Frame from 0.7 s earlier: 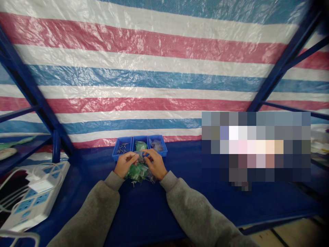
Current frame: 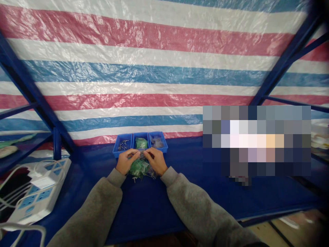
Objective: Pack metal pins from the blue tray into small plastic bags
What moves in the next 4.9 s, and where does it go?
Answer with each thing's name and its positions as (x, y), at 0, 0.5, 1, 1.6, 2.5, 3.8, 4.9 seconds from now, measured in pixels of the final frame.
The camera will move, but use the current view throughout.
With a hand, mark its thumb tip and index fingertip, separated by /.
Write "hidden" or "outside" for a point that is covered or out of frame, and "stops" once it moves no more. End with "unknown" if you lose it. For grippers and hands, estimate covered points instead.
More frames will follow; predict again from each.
small clear plastic bag: (142, 154) (142, 153) (142, 151) (142, 154) (141, 152) (150, 157) (140, 153)
left hand: (139, 155)/(139, 154) (138, 152)/(140, 151) (139, 153)/(136, 146) (141, 156)/(141, 153) (137, 151)/(137, 155) (134, 150)/(134, 157) (135, 151)/(136, 148)
right hand: (146, 153)/(144, 154) (146, 154)/(143, 152) (148, 153)/(143, 147) (146, 154)/(143, 152) (145, 155)/(141, 149) (152, 158)/(154, 158) (143, 154)/(142, 153)

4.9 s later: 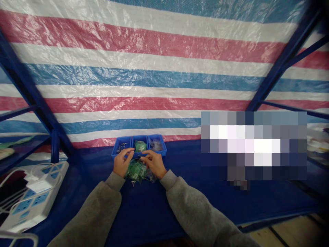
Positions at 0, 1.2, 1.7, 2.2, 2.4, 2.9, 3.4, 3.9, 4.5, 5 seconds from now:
left hand: (134, 154)/(135, 151) (138, 158)/(136, 165) (138, 158)/(136, 165) (136, 157)/(134, 165) (138, 158)/(137, 160) (138, 157)/(137, 159) (138, 158)/(138, 158) (134, 156)/(137, 152) (135, 155)/(134, 156) (137, 157)/(135, 155)
right hand: (142, 157)/(141, 156) (142, 157)/(140, 157) (143, 156)/(143, 161) (142, 157)/(142, 160) (144, 156)/(143, 161) (143, 156)/(141, 156) (144, 156)/(144, 164) (146, 153)/(143, 155) (145, 155)/(143, 157) (141, 159)/(140, 160)

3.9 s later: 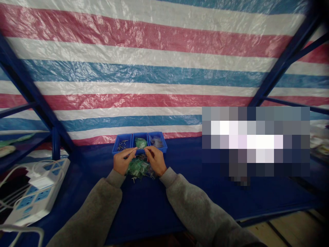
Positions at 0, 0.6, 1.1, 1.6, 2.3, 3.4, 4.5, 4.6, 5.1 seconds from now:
left hand: (135, 153)/(137, 149) (135, 152)/(134, 153) (137, 154)/(135, 152) (138, 154)/(137, 158) (137, 154)/(136, 161) (137, 155)/(140, 154) (126, 144)/(125, 140) (128, 146)/(127, 140) (135, 189)/(138, 161)
right hand: (147, 150)/(144, 152) (145, 152)/(143, 155) (142, 156)/(141, 157) (143, 154)/(142, 158) (143, 154)/(142, 157) (148, 151)/(145, 154) (145, 155)/(145, 159) (145, 160)/(146, 160) (145, 183)/(145, 160)

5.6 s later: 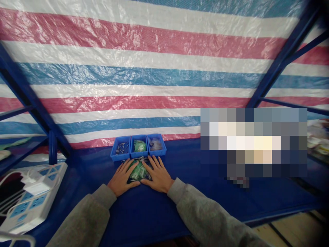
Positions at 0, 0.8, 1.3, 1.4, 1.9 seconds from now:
left hand: (138, 183)/(138, 163) (139, 178)/(139, 161) (139, 175)/(139, 162) stops

